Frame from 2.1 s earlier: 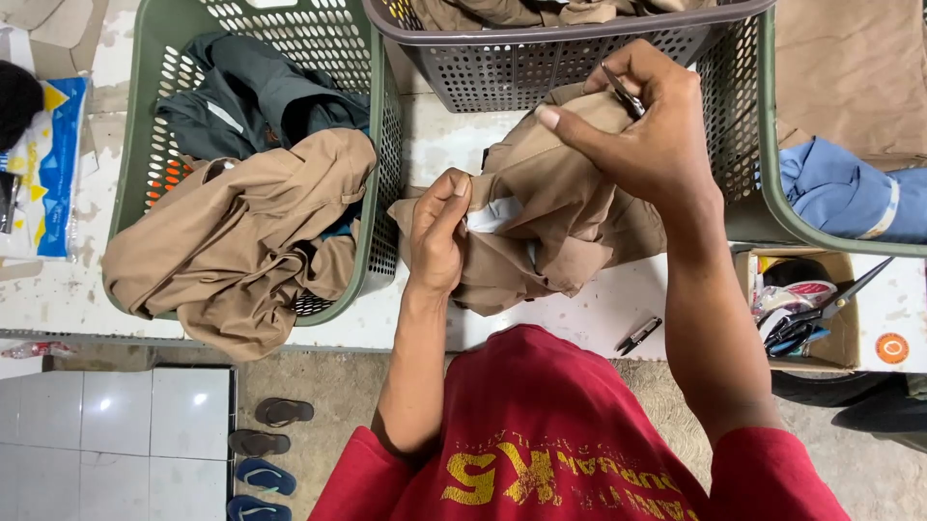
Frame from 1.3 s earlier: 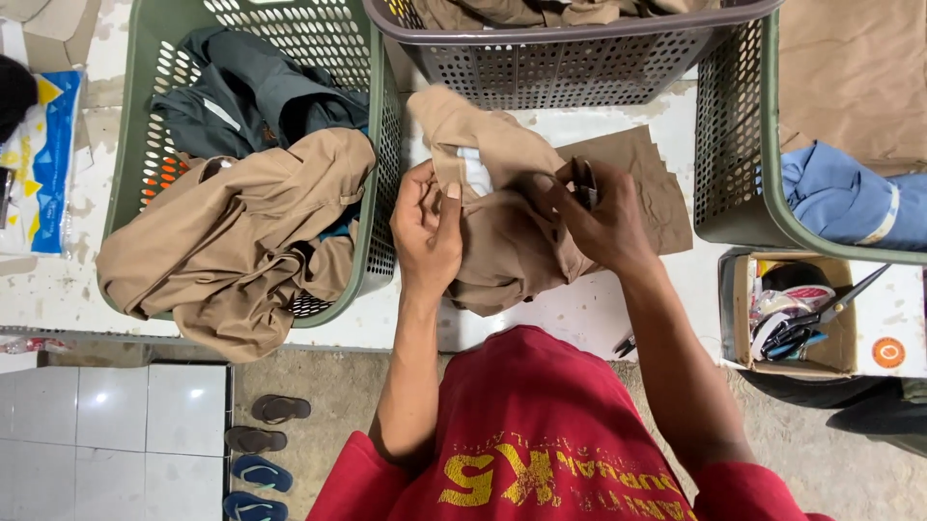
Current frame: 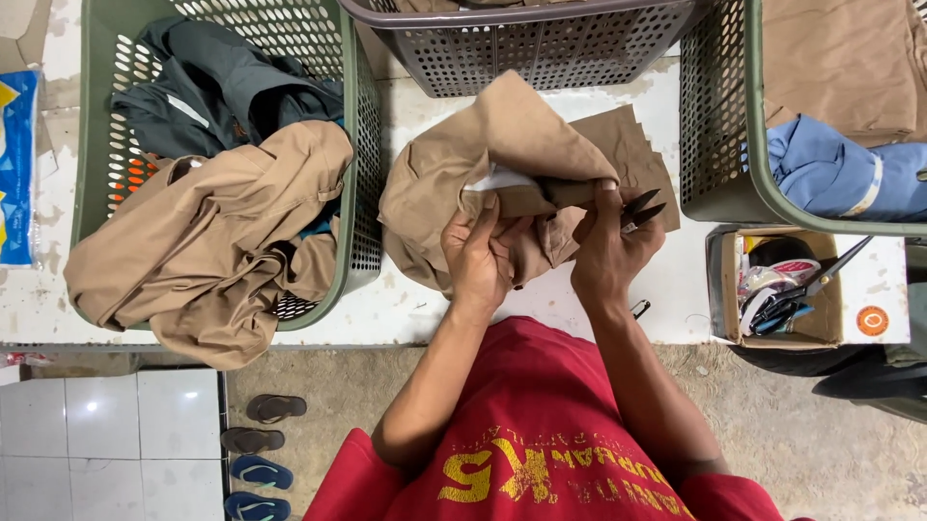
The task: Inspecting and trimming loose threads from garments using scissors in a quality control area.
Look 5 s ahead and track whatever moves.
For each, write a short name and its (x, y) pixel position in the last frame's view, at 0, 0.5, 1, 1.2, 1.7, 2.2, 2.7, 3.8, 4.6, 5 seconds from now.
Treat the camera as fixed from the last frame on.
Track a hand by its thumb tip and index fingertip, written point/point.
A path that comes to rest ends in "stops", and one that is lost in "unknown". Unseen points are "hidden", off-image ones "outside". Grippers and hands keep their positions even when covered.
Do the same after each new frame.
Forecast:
tan trousers: (507, 181) (512, 196) (507, 219) (495, 221) (499, 250) (505, 243) (506, 263) (506, 252) stops
black thread snips: (637, 213) (603, 236) (490, 321) (543, 270) (512, 187) (573, 163) (584, 160) (574, 170) (555, 197) (553, 176)
left hand: (495, 202)/(497, 190) (454, 199)/(436, 198) (446, 214)/(424, 242) (420, 237)/(410, 268) (449, 269)/(476, 249) (437, 270)/(441, 210) (503, 199)/(507, 166) (483, 198)/(484, 187) (483, 203)/(486, 201) (478, 207)/(477, 204)
right hand: (609, 181)/(592, 198) (586, 213)/(579, 226) (482, 326)/(504, 317) (507, 280)/(521, 287) (487, 212)/(483, 206) (531, 171)/(533, 187) (527, 171)/(529, 189) (523, 177)/(519, 192) (500, 198)/(518, 218) (494, 192)/(502, 183)

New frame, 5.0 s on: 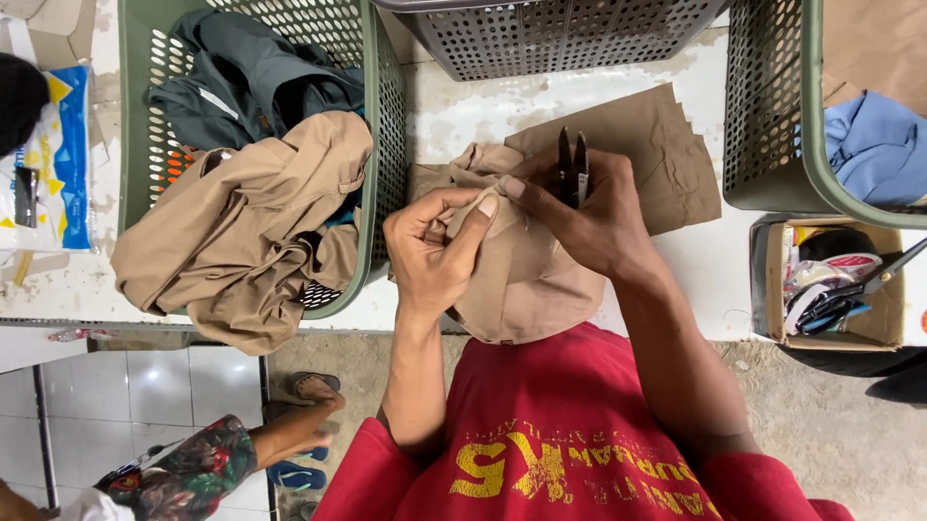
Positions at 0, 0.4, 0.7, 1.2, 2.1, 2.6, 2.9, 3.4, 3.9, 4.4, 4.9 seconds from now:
tan trousers: (524, 249) (523, 238) (535, 217) (552, 215) (564, 216) stops
black thread snips: (574, 166) (569, 229) (591, 273) (598, 276) (597, 271) (596, 266) stops
left hand: (491, 201)/(491, 198) (499, 225)/(497, 216) (535, 259)/(523, 249) (556, 268)/(550, 260) (564, 267)/(554, 259) (559, 261)/(554, 257) (563, 260)/(558, 253) (563, 257)/(562, 248) (561, 255)/(560, 251) stops
right hand: (510, 184)/(519, 174) (573, 232)/(559, 163) (584, 290)/(587, 249) (589, 288)/(591, 248) (592, 292)/(599, 257) (603, 281)/(597, 255) (596, 278)/(597, 255) (608, 261)/(602, 250) (610, 262)/(601, 248) (592, 268)/(600, 248) (592, 274)/(599, 250)

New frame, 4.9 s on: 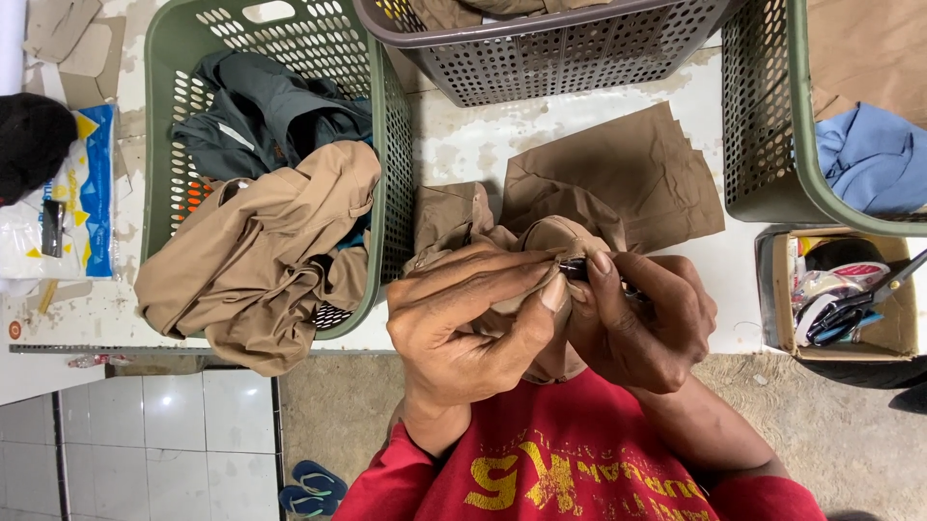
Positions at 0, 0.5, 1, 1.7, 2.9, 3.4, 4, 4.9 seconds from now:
tan trousers: (553, 227) (550, 229) (550, 231) (550, 230) (551, 267) (548, 274) (538, 275) (538, 266)
black thread snips: (591, 272) (592, 271) (593, 272) (596, 269) (635, 252) (625, 242) (619, 252) (612, 194)
left hand: (554, 272)/(553, 268) (554, 270)/(553, 262) (552, 274)/(551, 266) (556, 271)/(550, 261) (529, 239)/(522, 237) (567, 252)/(535, 181) (527, 230)/(525, 216) (535, 256)/(500, 259)
right hand: (585, 285)/(591, 262) (592, 277)/(593, 262) (586, 278)/(590, 259) (596, 255)/(593, 256) (581, 228)/(577, 227) (576, 211)/(573, 236) (559, 238)/(552, 234) (540, 225)/(548, 225)

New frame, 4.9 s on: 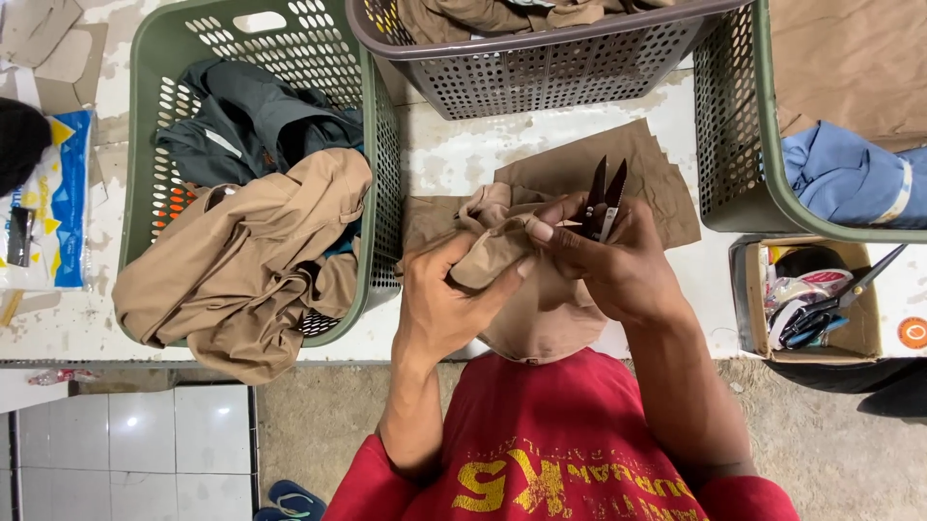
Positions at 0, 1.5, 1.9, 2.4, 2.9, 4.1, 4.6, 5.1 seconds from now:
tan trousers: (533, 268) (531, 263) (533, 267) (516, 257) (546, 262) (533, 240) stops
black thread snips: (603, 200) (627, 245) (602, 194) (581, 238) (668, 208) (591, 260) stops
left hand: (531, 257)/(498, 261) (524, 242)/(501, 223) (541, 248)/(526, 221) (503, 206)/(510, 226) (553, 213)/(550, 214) (546, 273)/(527, 247) (549, 261)/(530, 237) (548, 261)/(531, 234)
right hand: (535, 229)/(542, 229) (564, 232)/(559, 226) (541, 232)/(529, 189) (531, 174)/(524, 185) (596, 174)/(594, 213) (576, 272)/(578, 251) stops

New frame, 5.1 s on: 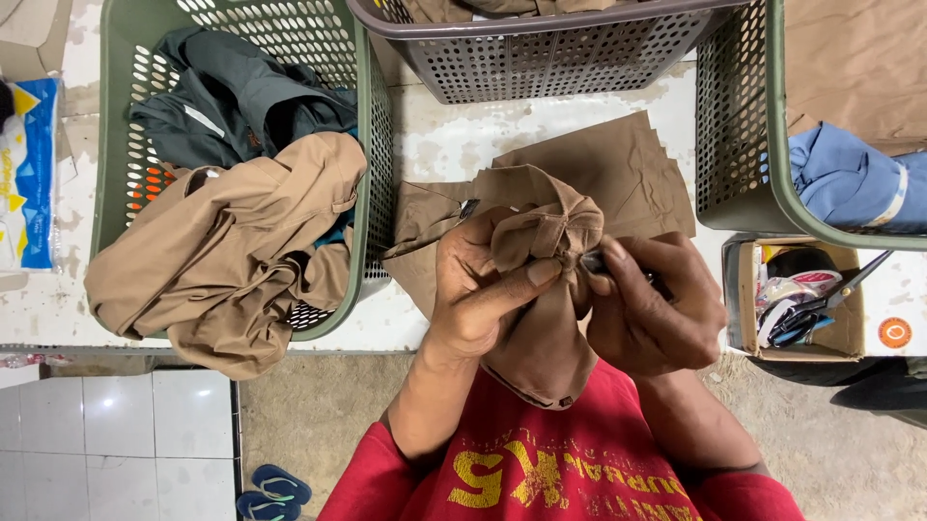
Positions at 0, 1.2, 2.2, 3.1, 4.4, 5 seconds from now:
tan trousers: (543, 243) (511, 268) (495, 260) (474, 191) (510, 189) (533, 177)
black thread snips: (605, 266) (622, 171) (595, 214) (579, 202) (695, 149) (756, 100)
left hand: (561, 270)/(543, 240) (467, 243)/(455, 245) (475, 221)/(431, 240) (395, 6)/(397, 9) (458, 101)/(432, 137) (576, 23)/(588, 23)
right hand: (588, 275)/(596, 255) (539, 192)/(555, 210) (529, 211)/(528, 200) (526, 211)/(532, 186) (634, 142)/(657, 160) (686, 73)/(696, 32)

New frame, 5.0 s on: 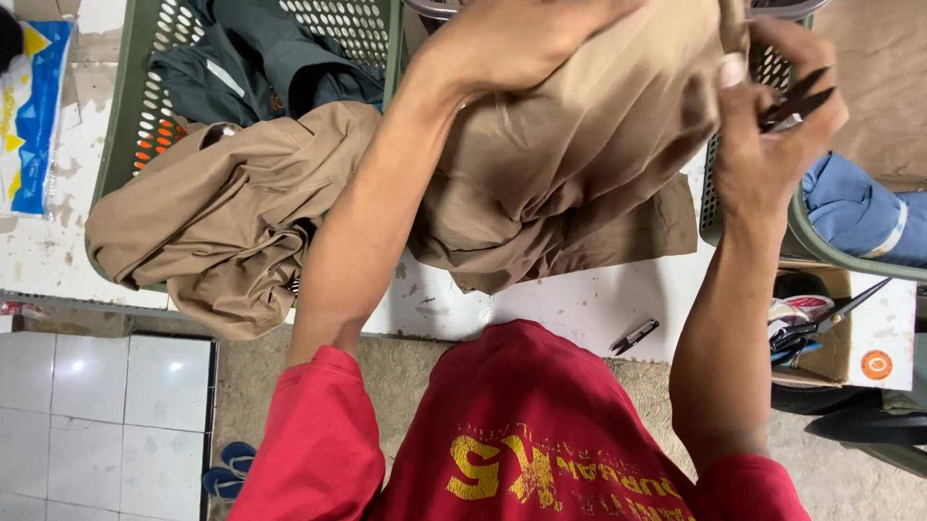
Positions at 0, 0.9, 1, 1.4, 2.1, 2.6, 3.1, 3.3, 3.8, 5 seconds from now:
tan trousers: (565, 159) (557, 157) (555, 161) (539, 173) (531, 180) (542, 178) (533, 184) stops
black thread snips: (794, 103) (531, 286) (530, 295) (538, 282) (582, 308) (577, 292) (544, 309) (556, 290) (532, 253) (584, 203)
left hand: (638, 1)/(640, 10) (531, 176)/(519, 183) (521, 189)/(512, 183) (493, 218)/(477, 193) (480, 254)/(460, 228) (485, 237)/(429, 239) (465, 215)/(460, 230) (475, 235)/(467, 245) (440, 260)/(443, 246) (463, 202)/(458, 239)
right hand: (728, 70)/(742, 32) (536, 249)/(525, 232) (531, 260)/(520, 241) (526, 240)/(532, 234) (563, 252)/(563, 253) (566, 242)/(568, 247) (526, 271)/(528, 264) (519, 264)/(527, 238) (507, 249)/(502, 233) (529, 185)/(529, 193)

